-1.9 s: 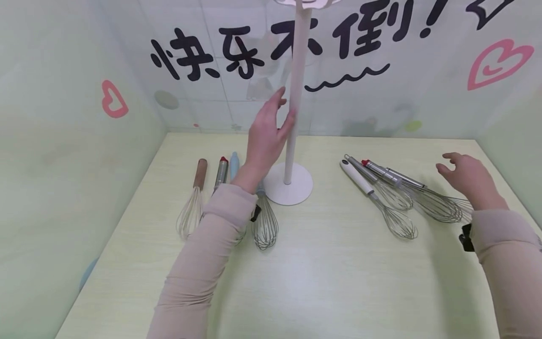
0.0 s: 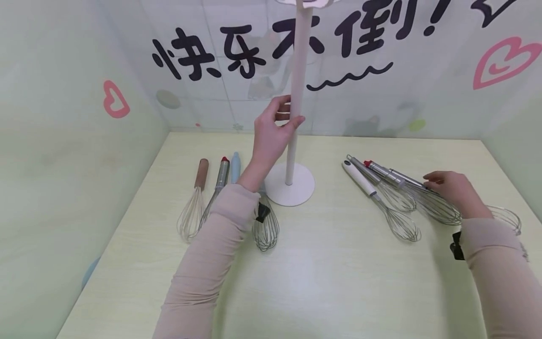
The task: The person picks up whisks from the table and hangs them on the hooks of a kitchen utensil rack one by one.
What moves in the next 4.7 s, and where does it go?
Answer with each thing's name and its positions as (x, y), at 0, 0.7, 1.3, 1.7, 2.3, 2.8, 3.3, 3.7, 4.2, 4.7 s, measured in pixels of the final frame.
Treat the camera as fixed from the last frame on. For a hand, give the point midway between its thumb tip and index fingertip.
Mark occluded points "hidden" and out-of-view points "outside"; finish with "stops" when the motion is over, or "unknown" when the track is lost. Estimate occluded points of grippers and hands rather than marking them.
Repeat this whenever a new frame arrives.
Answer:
large steel whisk with loop handle: (420, 185) (416, 186) (418, 178) (422, 168) (426, 139) (425, 115) (417, 98) (407, 92) (393, 84) (379, 85)
left hand: (292, 108) (292, 111) (292, 112) (293, 110) (293, 108) (283, 80) (280, 39) (285, 5) outside outside
right hand: (417, 180) (409, 185) (411, 180) (413, 168) (415, 139) (411, 109) (400, 88) (392, 76) (377, 73) (362, 74)

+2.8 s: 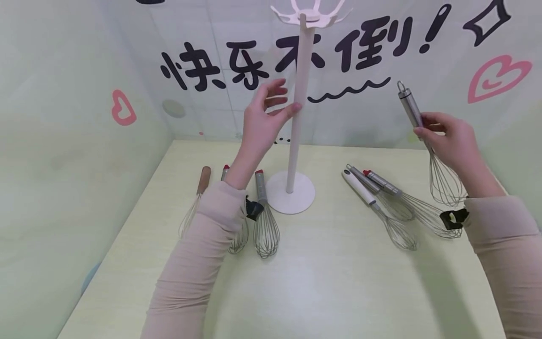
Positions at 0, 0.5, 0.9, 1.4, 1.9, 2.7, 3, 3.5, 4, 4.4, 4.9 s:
large steel whisk with loop handle: (419, 127) (411, 112) (400, 107) (386, 100) (373, 101) (359, 95) (354, 95) (346, 97) (331, 100) (328, 101) (328, 103)
left hand: (285, 93) (282, 56) (288, 27) (290, 19) (291, 15) (292, 17) (291, 18) (291, 18) (291, 18) (290, 17) (286, 17)
right hand: (407, 122) (395, 102) (387, 91) (373, 89) (359, 89) (347, 85) (341, 88) (333, 93) (318, 96) stops

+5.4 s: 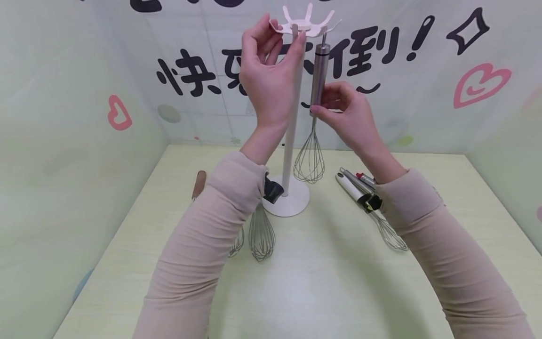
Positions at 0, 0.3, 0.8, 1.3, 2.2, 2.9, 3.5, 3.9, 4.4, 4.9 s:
large steel whisk with loop handle: (315, 107) (312, 106) (295, 106) stops
steel whisk with red cap: (369, 182) (369, 182) (369, 182) (369, 182) (369, 182) (369, 182) (369, 182) (369, 182) (389, 192) (396, 189)
white utensil rack with hooks: (293, 119) (292, 118) (284, 113) (282, 112) (281, 139) (280, 137) (280, 123) (281, 119) (281, 116) (286, 113)
left hand: (279, 28) (275, 27) (259, 21) (256, 24) (275, 24) (272, 25) (266, 22) stops
right hand: (306, 101) (307, 100) (321, 96) (332, 101) (359, 143) (377, 168) (377, 181) (378, 186) (374, 191) (381, 186)

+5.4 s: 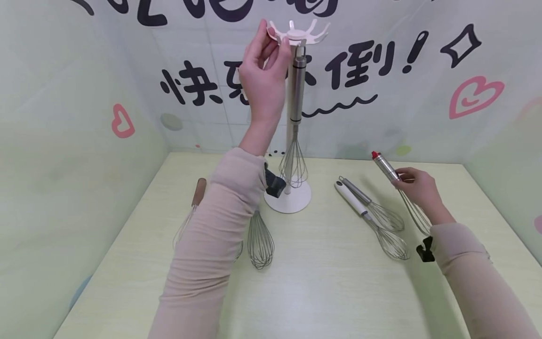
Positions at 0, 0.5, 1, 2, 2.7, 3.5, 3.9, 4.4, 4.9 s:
steel whisk with red cap: (396, 180) (397, 152) (390, 136) (368, 114) (358, 100) (346, 94) (340, 94) (329, 100) (321, 105)
right hand: (385, 175) (387, 148) (381, 130) (357, 105) (347, 90) (336, 84) (329, 88) (319, 96) (311, 100)

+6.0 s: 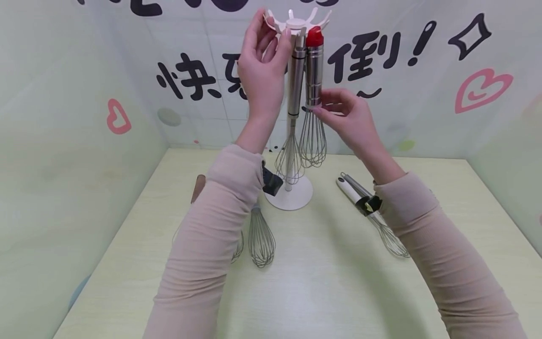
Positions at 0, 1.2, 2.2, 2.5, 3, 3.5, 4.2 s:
small steel whisk: (365, 194) (365, 194) (365, 194) (365, 194) (365, 194) (376, 197) (392, 187)
white utensil rack with hooks: (290, 122) (292, 152) (292, 155) (293, 156) (293, 153) (294, 144) (298, 121)
left hand: (267, 23) (285, 27) (285, 27) stops
right hand: (308, 102) (366, 145) (368, 182) (366, 187) (360, 194) (363, 196) (377, 185)

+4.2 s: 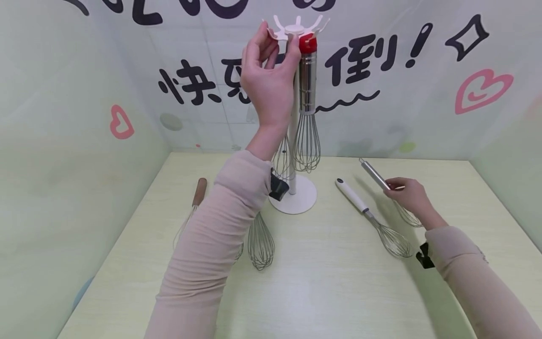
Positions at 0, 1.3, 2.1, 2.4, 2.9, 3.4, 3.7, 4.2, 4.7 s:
small steel whisk: (387, 188) (389, 135) (382, 110) (375, 102) (365, 95) (356, 95) (350, 99) (341, 104) (330, 109)
right hand: (377, 187) (377, 131) (370, 105) (364, 98) (353, 91) (343, 91) (337, 95) (328, 102) (317, 108)

